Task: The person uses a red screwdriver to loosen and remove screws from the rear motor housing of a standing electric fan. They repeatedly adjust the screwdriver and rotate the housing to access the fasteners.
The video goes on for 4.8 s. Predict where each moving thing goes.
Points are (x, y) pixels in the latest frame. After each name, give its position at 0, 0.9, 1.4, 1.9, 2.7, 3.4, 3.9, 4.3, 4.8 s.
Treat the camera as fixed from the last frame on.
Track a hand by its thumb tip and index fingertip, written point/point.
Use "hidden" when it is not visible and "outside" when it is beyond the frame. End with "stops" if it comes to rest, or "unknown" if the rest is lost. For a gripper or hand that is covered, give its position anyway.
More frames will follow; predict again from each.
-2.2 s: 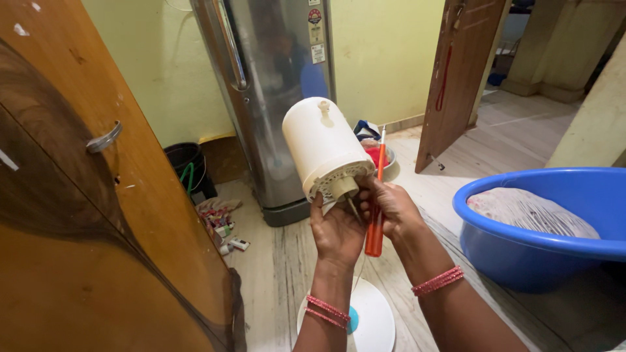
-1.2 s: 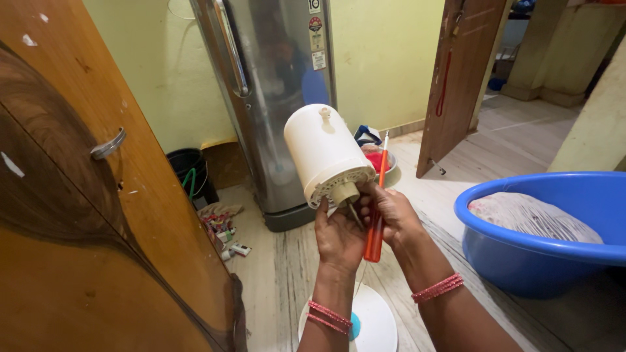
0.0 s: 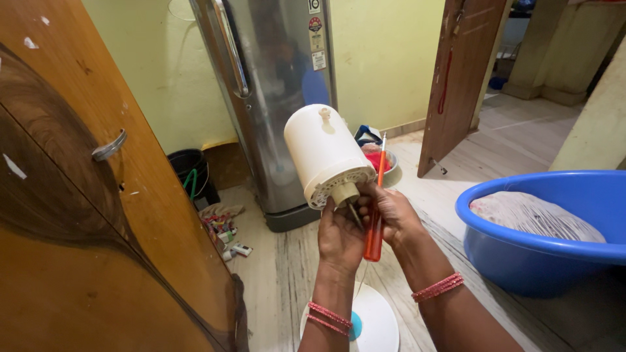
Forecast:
red screwdriver: (377, 198) (391, 232) (424, 258) (548, 311) outside outside outside outside outside
small metal screw: hidden hidden (402, 241) (513, 290) outside outside hidden hidden hidden
left hand: (327, 198)/(356, 195) (353, 224)/(363, 216) (393, 245)/(398, 238) (503, 293)/(501, 285) outside outside outside outside outside
right hand: (361, 182)/(362, 191) (378, 221)/(377, 229) (409, 242)/(408, 252) (526, 292)/(524, 303) outside outside outside outside outside

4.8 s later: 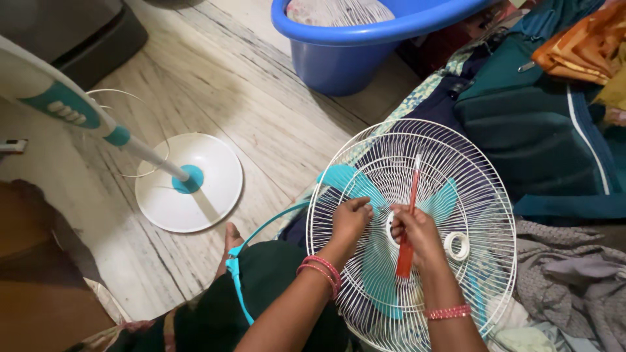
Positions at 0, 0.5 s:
red screwdriver: (411, 215) (326, 211)
left hand: (369, 208)/(369, 199) (310, 174)/(319, 166)
right hand: (396, 211)/(391, 210) (328, 244)/(324, 224)

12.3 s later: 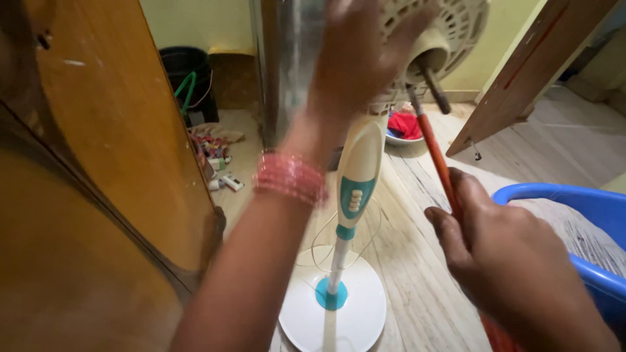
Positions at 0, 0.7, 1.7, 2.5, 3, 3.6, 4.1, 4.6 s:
red screwdriver: (458, 210) (433, 201) (426, 213) (427, 220) (429, 224) (434, 227) (431, 230) (427, 229)
white fan motor housing: (425, 34) (388, 43) (388, 43) (401, 48) (410, 54) (413, 58) stops
left hand: (441, 7)/outside (409, 90)/(426, 91) (430, 104)/(426, 106) (415, 121)/(417, 112) (434, 137)/(427, 128) (444, 160)/(427, 157) (430, 133)/(432, 120) (423, 125)/(439, 117)
right hand: (434, 212)/(457, 194) (435, 220)/(430, 198) (421, 267)/(419, 230) (461, 253)/(396, 234) (427, 282)/(401, 244) (429, 280)/(416, 246) (439, 270)/(408, 240) (455, 267)/(392, 247)

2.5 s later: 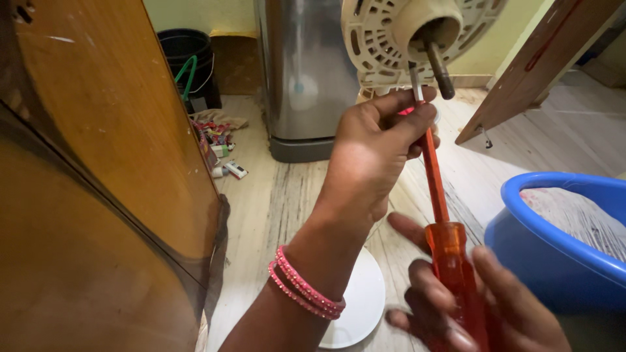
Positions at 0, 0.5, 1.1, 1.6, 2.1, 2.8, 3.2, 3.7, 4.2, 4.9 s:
red screwdriver: (441, 215) (442, 219) (448, 223) (445, 226) (441, 224) (436, 225) (436, 223) (455, 220) (430, 221) (436, 214)
white fan motor housing: (421, 27) (431, 33) (434, 37) (431, 38) (434, 40) (448, 43) (432, 42) (432, 37) (434, 36) (433, 29)
left hand: (432, 108)/(434, 100) (453, 125)/(444, 117) (462, 151)/(443, 148) (449, 120)/(451, 107) (441, 112)/(459, 105) (451, 133)/(447, 112) (440, 118)/(442, 107) (446, 120)/(456, 111) (422, 104)/(429, 109) (433, 87)/(460, 84)
right hand: (478, 252)/(406, 229) (438, 280)/(410, 240) (440, 278)/(426, 242) (452, 268)/(418, 236) (471, 266)/(402, 243) (447, 274)/(391, 241) (439, 274)/(405, 253) (505, 268)/(424, 255) (467, 267)/(398, 267) (465, 257)/(413, 265)

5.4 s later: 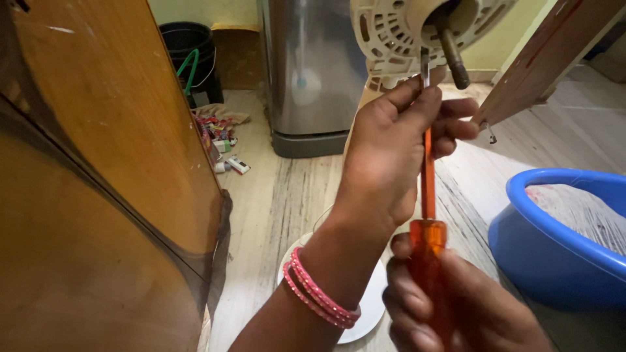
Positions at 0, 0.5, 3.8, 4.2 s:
red screwdriver: (428, 207) (442, 210) (497, 286) (490, 282)
white fan motor housing: (432, 22) (428, 27) (470, 47) (458, 53)
left hand: (433, 85)/(460, 86) (428, 88)/(441, 89) (405, 143)/(388, 134) (403, 156)/(384, 144)
right hand: (453, 260)/(398, 255) (461, 256)/(409, 253) (525, 345)/(482, 320) (509, 343)/(479, 321)

